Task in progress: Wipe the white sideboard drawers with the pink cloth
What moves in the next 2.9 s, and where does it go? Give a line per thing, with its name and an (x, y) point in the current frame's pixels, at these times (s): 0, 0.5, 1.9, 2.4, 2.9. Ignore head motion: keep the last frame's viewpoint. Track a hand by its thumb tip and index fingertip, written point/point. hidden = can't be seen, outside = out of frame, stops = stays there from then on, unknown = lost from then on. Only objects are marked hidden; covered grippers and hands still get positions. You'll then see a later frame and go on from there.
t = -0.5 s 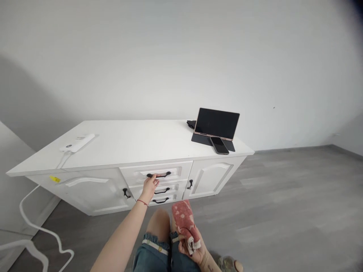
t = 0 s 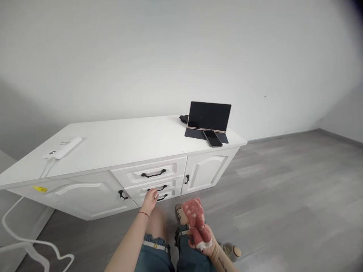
pink patterned cloth: (196, 219) (208, 220) (223, 224) (224, 231) (221, 232)
white drawer with black handle: (156, 187) hidden (157, 218) stops
right hand: (199, 224)/(193, 230) (213, 221)/(205, 222) (223, 234)/(220, 225) (221, 235)/(219, 231) (220, 234)/(217, 230)

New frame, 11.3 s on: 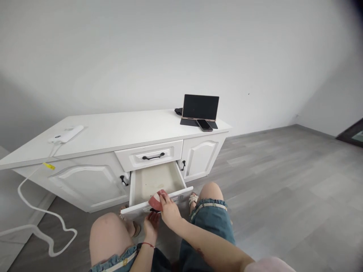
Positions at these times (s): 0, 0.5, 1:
pink patterned cloth: (158, 200) (129, 211) (164, 199)
right hand: (164, 209)/(160, 195) (138, 213)/(135, 206) (171, 206)/(163, 194)

